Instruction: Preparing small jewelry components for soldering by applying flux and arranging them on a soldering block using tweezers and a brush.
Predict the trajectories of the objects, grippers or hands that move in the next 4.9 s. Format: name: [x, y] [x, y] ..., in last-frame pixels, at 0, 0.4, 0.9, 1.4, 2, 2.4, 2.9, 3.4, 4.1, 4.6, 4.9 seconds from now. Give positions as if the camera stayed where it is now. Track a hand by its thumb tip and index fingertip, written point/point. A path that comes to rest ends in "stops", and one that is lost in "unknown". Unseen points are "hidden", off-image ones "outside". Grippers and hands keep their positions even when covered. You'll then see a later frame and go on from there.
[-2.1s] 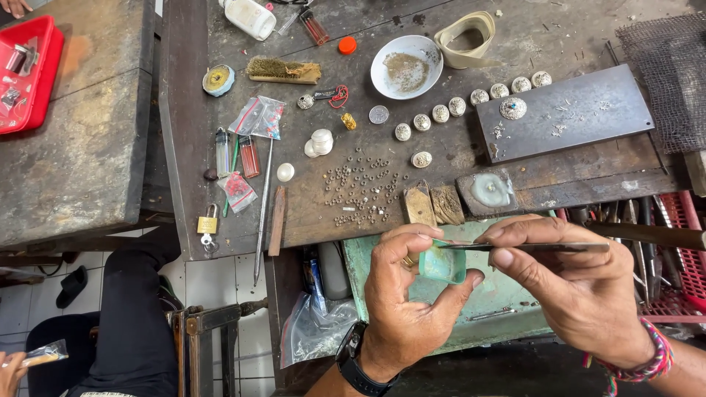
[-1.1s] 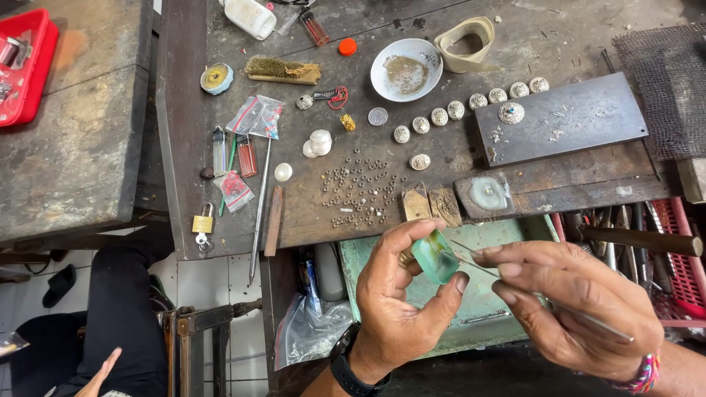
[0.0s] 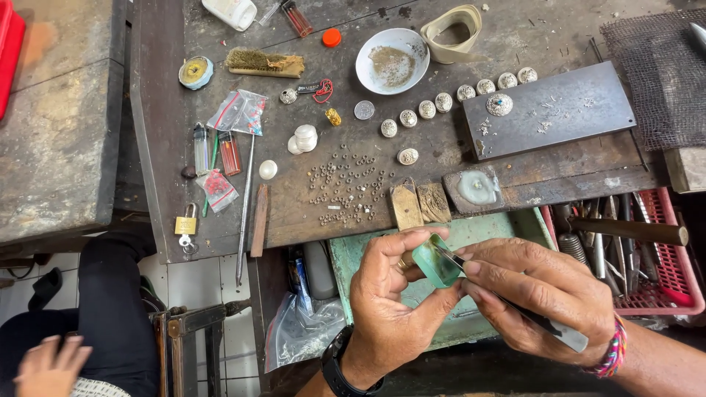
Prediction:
metal tweezers: [510, 301] [504, 288] [504, 292] [507, 282] [513, 272] [510, 288] [527, 282] [507, 270] [501, 263] [525, 290] [520, 284]
left hand: [466, 288]/[426, 240] [462, 283]/[426, 238] [467, 286]/[423, 239] [467, 281]/[426, 238] [464, 276]/[410, 243] [465, 282]/[419, 244] [469, 280]/[414, 245] [468, 277]/[410, 255] [468, 276]/[412, 257] [465, 282]/[423, 241] [466, 284]/[427, 242]
right hand: [480, 295]/[473, 271] [468, 287]/[464, 258] [471, 293]/[467, 261] [474, 292]/[473, 253] [482, 277]/[482, 254] [474, 282]/[471, 269] [486, 284]/[492, 258] [475, 274]/[475, 251] [471, 270]/[465, 249] [484, 282]/[483, 273] [476, 275]/[476, 269]

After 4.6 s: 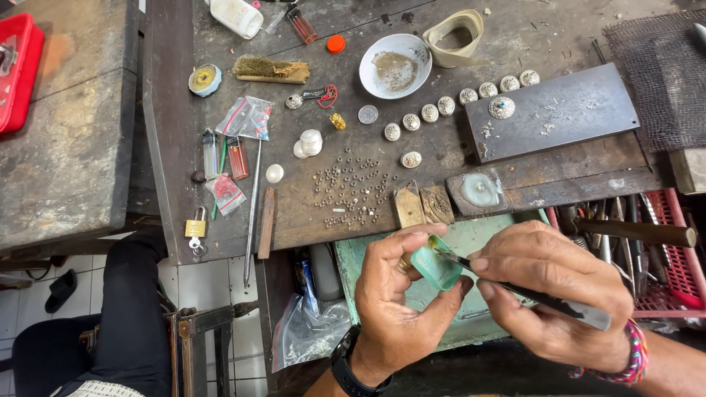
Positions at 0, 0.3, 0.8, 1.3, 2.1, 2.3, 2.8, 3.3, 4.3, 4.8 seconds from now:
metal tweezers: [523, 290] [518, 284] [510, 284] [510, 292] [503, 284] [510, 282] [503, 297] [500, 300] [505, 307] [526, 264]
right hand: [483, 282]/[481, 273] [476, 275]/[475, 269] [471, 276]/[470, 264] [472, 282]/[467, 266] [462, 276]/[463, 260] [469, 282]/[472, 260] [471, 291]/[466, 271] [477, 293]/[461, 273] [477, 299]/[464, 280] [492, 264]/[489, 246]

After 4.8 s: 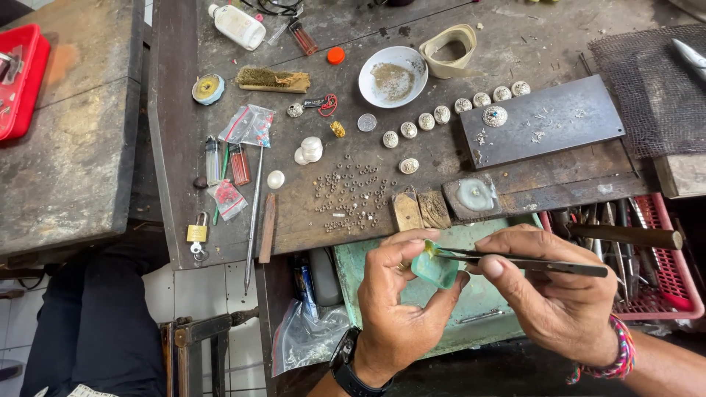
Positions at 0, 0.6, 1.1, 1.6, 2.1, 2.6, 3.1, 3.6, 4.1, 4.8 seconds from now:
small green plastic flux cup: [435, 266] [441, 267] [439, 264] [433, 260] [432, 259] [412, 260] [440, 263] [449, 269] [457, 275] [456, 272]
metal tweezers: [521, 262] [522, 277] [526, 295] [552, 263] outside outside outside [543, 285] [538, 284] [544, 286]
left hand: [463, 279]/[420, 249] [471, 282]/[426, 250] [466, 279]/[423, 248] [462, 276]/[419, 245] [461, 273]/[415, 240] [447, 274]/[417, 232] [467, 281]/[430, 246] [474, 286]/[439, 251] [477, 290]/[451, 258] [479, 288]/[450, 257]
right hand: [488, 263]/[486, 246] [485, 273]/[481, 264] [491, 284]/[490, 273] [513, 259]/[509, 252] outside outside [665, 167]/[656, 192] [501, 287]/[506, 264] [500, 279]/[498, 265] [507, 281]/[503, 273]

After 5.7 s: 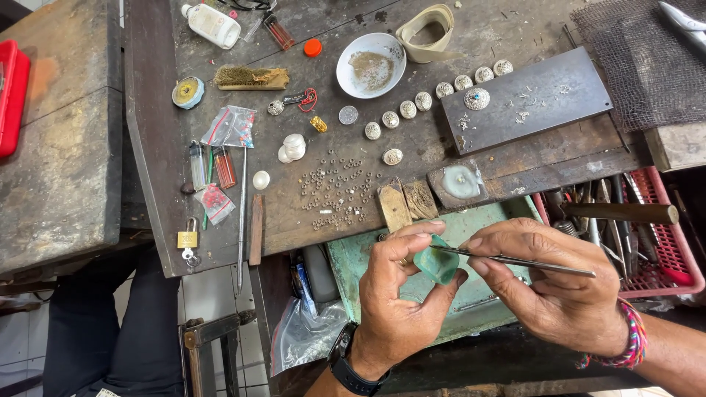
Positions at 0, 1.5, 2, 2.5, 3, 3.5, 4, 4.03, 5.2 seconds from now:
small green plastic flux cup: [436, 260] [428, 254] [425, 254] [426, 261] [429, 261] [431, 263] [431, 263] [430, 263] [421, 262]
metal tweezers: [514, 260] outside [659, 160] [513, 298] [510, 295] [513, 295] [512, 298] [512, 298] outside
left hand: [462, 275]/[428, 244] [455, 272]/[413, 237] [454, 268]/[412, 236] [451, 273]/[415, 241] [454, 272]/[422, 239] [454, 273]/[421, 238] [456, 273]/[421, 239] [456, 273]/[420, 238] [451, 277]/[407, 236]
right hand: [479, 262]/[475, 248] outside [626, 213]/[619, 176] [485, 294]/[473, 275] [483, 290]/[469, 274] [490, 290]/[474, 273] [488, 293]/[472, 275] [489, 293]/[472, 276] outside

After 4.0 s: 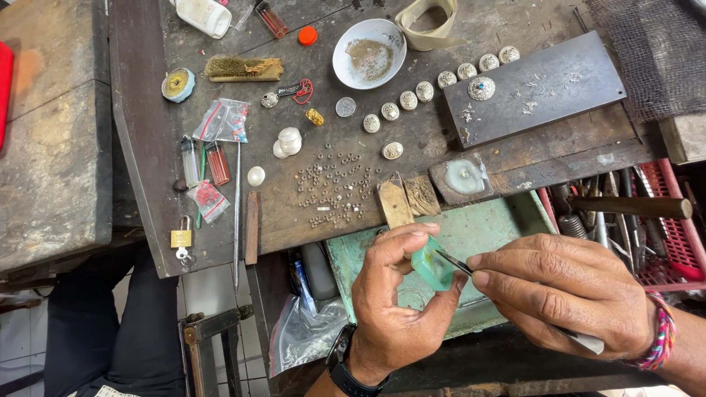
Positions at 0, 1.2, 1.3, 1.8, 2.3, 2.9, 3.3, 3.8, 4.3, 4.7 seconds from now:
small green plastic flux cup: [432, 265] [422, 261] [423, 262] [433, 265] [432, 259] [426, 233] [428, 224] [432, 225] stops
metal tweezers: [518, 300] outside outside outside outside outside stops
left hand: [459, 275]/[422, 239] [453, 276]/[408, 235] [453, 276]/[408, 233] [462, 278]/[420, 241] [459, 278]/[427, 231] [452, 257]/[423, 208] [453, 243]/[424, 203] [454, 246]/[428, 201] [457, 250]/[430, 202] [459, 253]/[429, 205]
right hand: [494, 297]/[477, 279] outside outside outside outside [474, 217]/[482, 137] [455, 212]/[461, 141] [454, 206]/[454, 150] [453, 208]/[447, 155] [456, 215]/[440, 172]

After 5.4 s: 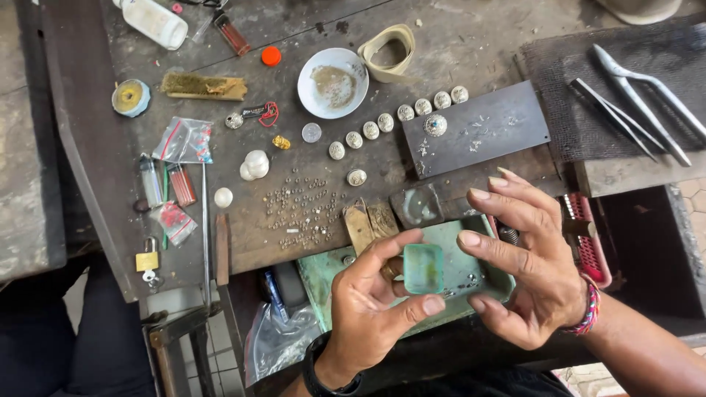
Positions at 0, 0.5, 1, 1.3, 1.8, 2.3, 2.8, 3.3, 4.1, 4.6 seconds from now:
small green plastic flux cup: [424, 269] [442, 278] [419, 279] [437, 288] [416, 279] [450, 285] [425, 276] [412, 270] [430, 273] [412, 265]
left hand: [441, 300]/[420, 235] [459, 311]/[440, 246] [439, 312]/[415, 247] [459, 323]/[431, 254] [440, 311]/[410, 247] [472, 313]/[442, 250] [449, 307]/[417, 245] [436, 303]/[406, 241] [454, 304]/[425, 244] [435, 298]/[403, 232]
right hand: [480, 298]/[466, 241] [464, 304]/[436, 255] [491, 290]/[462, 262] [479, 306]/[457, 270] [501, 314]/[462, 265] [489, 325]/[450, 258] [476, 303]/[453, 250] [462, 287]/[455, 248] [535, 336]/[469, 222] [485, 325]/[447, 253]

